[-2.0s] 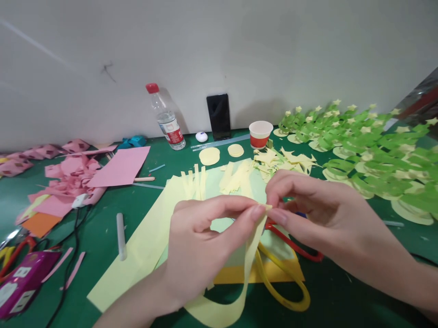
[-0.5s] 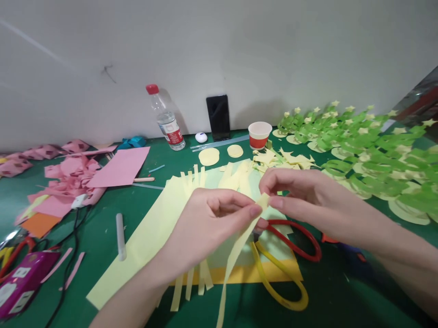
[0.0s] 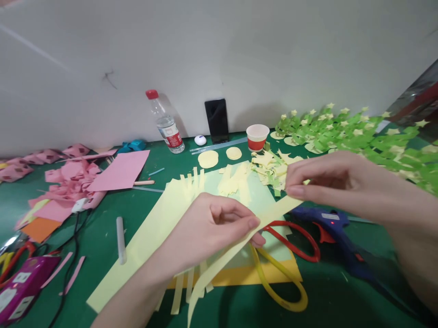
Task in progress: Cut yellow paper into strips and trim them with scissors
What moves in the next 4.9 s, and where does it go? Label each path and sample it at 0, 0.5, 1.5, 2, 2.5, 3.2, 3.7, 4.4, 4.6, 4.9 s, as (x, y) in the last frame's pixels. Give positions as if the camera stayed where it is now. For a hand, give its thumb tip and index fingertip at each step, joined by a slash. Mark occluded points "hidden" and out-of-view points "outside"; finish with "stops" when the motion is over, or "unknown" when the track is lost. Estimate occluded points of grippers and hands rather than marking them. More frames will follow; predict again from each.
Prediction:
long yellow paper strip: (236, 249) (235, 249) (248, 239) (250, 240) (242, 237) (241, 228) (231, 220) (247, 237) (244, 228) (241, 222)
left hand: (262, 220)/(270, 237) (249, 224)/(257, 248) (237, 239)/(251, 260) (239, 237)/(246, 260) (231, 241)/(241, 257) (233, 232)/(236, 249) (226, 223)/(228, 240) (238, 235)/(241, 256) (236, 231)/(240, 250) (230, 226)/(231, 244)
right hand: (278, 196)/(300, 213) (283, 186)/(277, 190) (262, 223)/(259, 231) (267, 231)/(268, 239) (254, 223)/(252, 229) (279, 222)/(281, 230) (288, 185)/(292, 194) (257, 232)/(254, 241) (267, 223)/(269, 234) (287, 207)/(295, 217)

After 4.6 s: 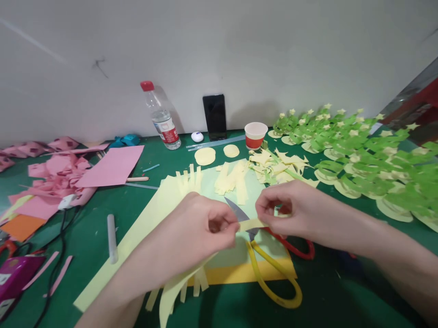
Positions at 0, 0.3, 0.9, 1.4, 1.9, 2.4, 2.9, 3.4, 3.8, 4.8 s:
long yellow paper strip: (242, 227) (239, 221) (242, 229) (242, 226) (237, 222) (232, 220) (236, 223) (236, 226) (234, 225) (246, 234)
left hand: (234, 230)/(238, 249) (228, 224)/(229, 243) (234, 230)/(237, 248) (234, 228)/(235, 246) (227, 223)/(228, 243) (221, 225)/(224, 243) (226, 227)/(229, 246) (227, 229)/(228, 248) (226, 229)/(225, 246) (250, 222)/(249, 247)
right hand: (265, 222)/(267, 233) (286, 206)/(294, 216) (249, 219)/(247, 230) (268, 222)/(269, 232) (280, 212)/(283, 221) (263, 202)/(259, 207) (256, 211)/(258, 223) (254, 210)/(259, 218) (272, 213)/(282, 221) (249, 230)/(260, 246)

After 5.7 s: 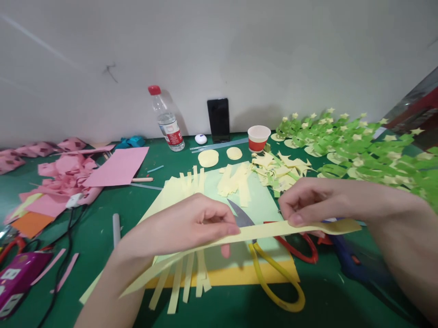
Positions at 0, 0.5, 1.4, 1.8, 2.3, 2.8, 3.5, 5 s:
long yellow paper strip: (245, 233) (259, 220) (320, 135) (340, 134) (343, 131) (319, 130) (248, 231) (251, 275)
left hand: (243, 231)/(233, 259) (235, 221)/(224, 251) (261, 200)/(265, 215) (258, 202)/(266, 223) (255, 209)/(267, 234) (221, 169)/(228, 173) (216, 181)/(223, 185) (265, 221)/(248, 244)
right hand: (287, 228)/(306, 233) (322, 202)/(339, 234) (249, 200)/(254, 203) (255, 194)/(265, 201) (294, 155)/(320, 174) (303, 139)/(301, 161) (253, 249)/(259, 261) (257, 239)/(274, 228)

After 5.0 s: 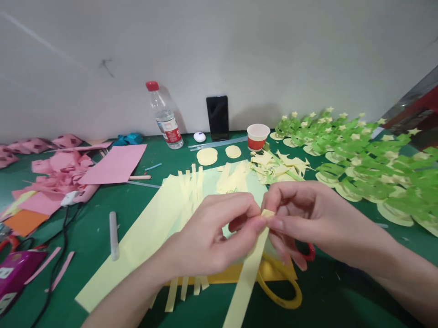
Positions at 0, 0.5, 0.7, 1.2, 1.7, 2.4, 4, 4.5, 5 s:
long yellow paper strip: (250, 273) (220, 257) (220, 255) (220, 246) (255, 222) (264, 222) (273, 198) (261, 173) (269, 204)
left hand: (264, 219)/(247, 243) (266, 205)/(275, 222) (266, 206)/(268, 221) (261, 210)/(258, 223) (264, 221)/(261, 241) (263, 225)/(256, 253) (237, 218)/(246, 230) (228, 197)/(236, 204) (243, 212)/(245, 219)
right hand: (256, 237)/(273, 227) (257, 213)/(280, 211) (260, 205)/(282, 206) (272, 189)/(270, 187) (266, 219)/(267, 233) (298, 206)/(306, 214) unknown

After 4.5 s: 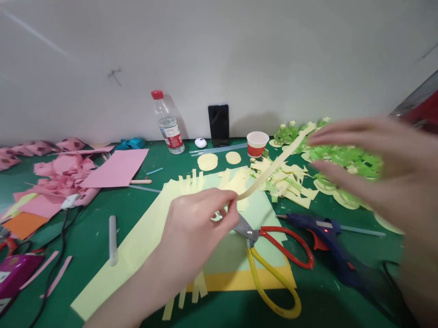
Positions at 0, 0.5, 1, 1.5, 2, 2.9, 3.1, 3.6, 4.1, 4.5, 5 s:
long yellow paper strip: (260, 180) (268, 210) (253, 197) (254, 180) (273, 209) (287, 214) (281, 206) (263, 218) (258, 205) (307, 197) (307, 197)
large yellow paper sheet: (137, 250) (137, 250) (137, 250) (137, 250) (137, 250) (137, 250) (137, 250) (137, 250) (137, 250) (137, 250) (150, 231)
left hand: (229, 203)/(236, 210) (243, 218)/(245, 224) (227, 208)/(231, 213) (200, 195)/(203, 175) (248, 214)/(252, 213) (248, 198)/(258, 207) (241, 184)/(246, 190) (244, 186)/(248, 196) (237, 181)/(238, 188) (191, 171)/(191, 176) (166, 188)/(164, 184)
right hand: (297, 174)/(286, 165) (257, 207)/(255, 220) (276, 193)/(280, 203) (292, 182)/(296, 191) (266, 199)/(263, 210) (267, 193)/(258, 196) (262, 190)/(254, 188) (247, 192)/(246, 180) (249, 189)/(250, 196) (289, 164)/(291, 165) (280, 176)/(286, 179)

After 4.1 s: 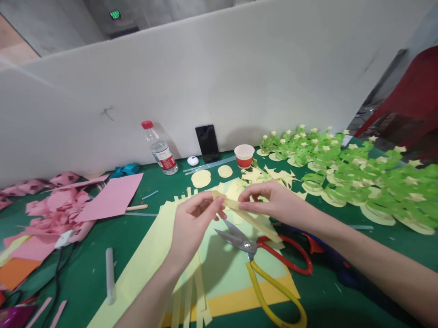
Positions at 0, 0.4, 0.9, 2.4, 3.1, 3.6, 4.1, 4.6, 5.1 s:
long yellow paper strip: (250, 217) (296, 203) stops
large yellow paper sheet: (140, 269) (140, 269) (150, 259) (128, 148) (138, 226) outside outside outside outside
bunch of yellow paper strips: (192, 282) (192, 282) (192, 282) (192, 282) (192, 282) (189, 266) (195, 260) (194, 254) (187, 262)
left hand: (224, 198)/(226, 204) (182, 193)/(184, 198) (163, 211)/(161, 207) (76, 166)/(74, 156) (96, 174)/(104, 161) outside outside outside outside
right hand: (236, 204)/(238, 210) (276, 172)/(278, 173) (269, 185)/(276, 187) (248, 234)/(228, 187) (244, 248)/(250, 252) (204, 299)/(223, 296) (184, 229)/(183, 219) (172, 222)/(171, 213) (180, 255)/(184, 227)

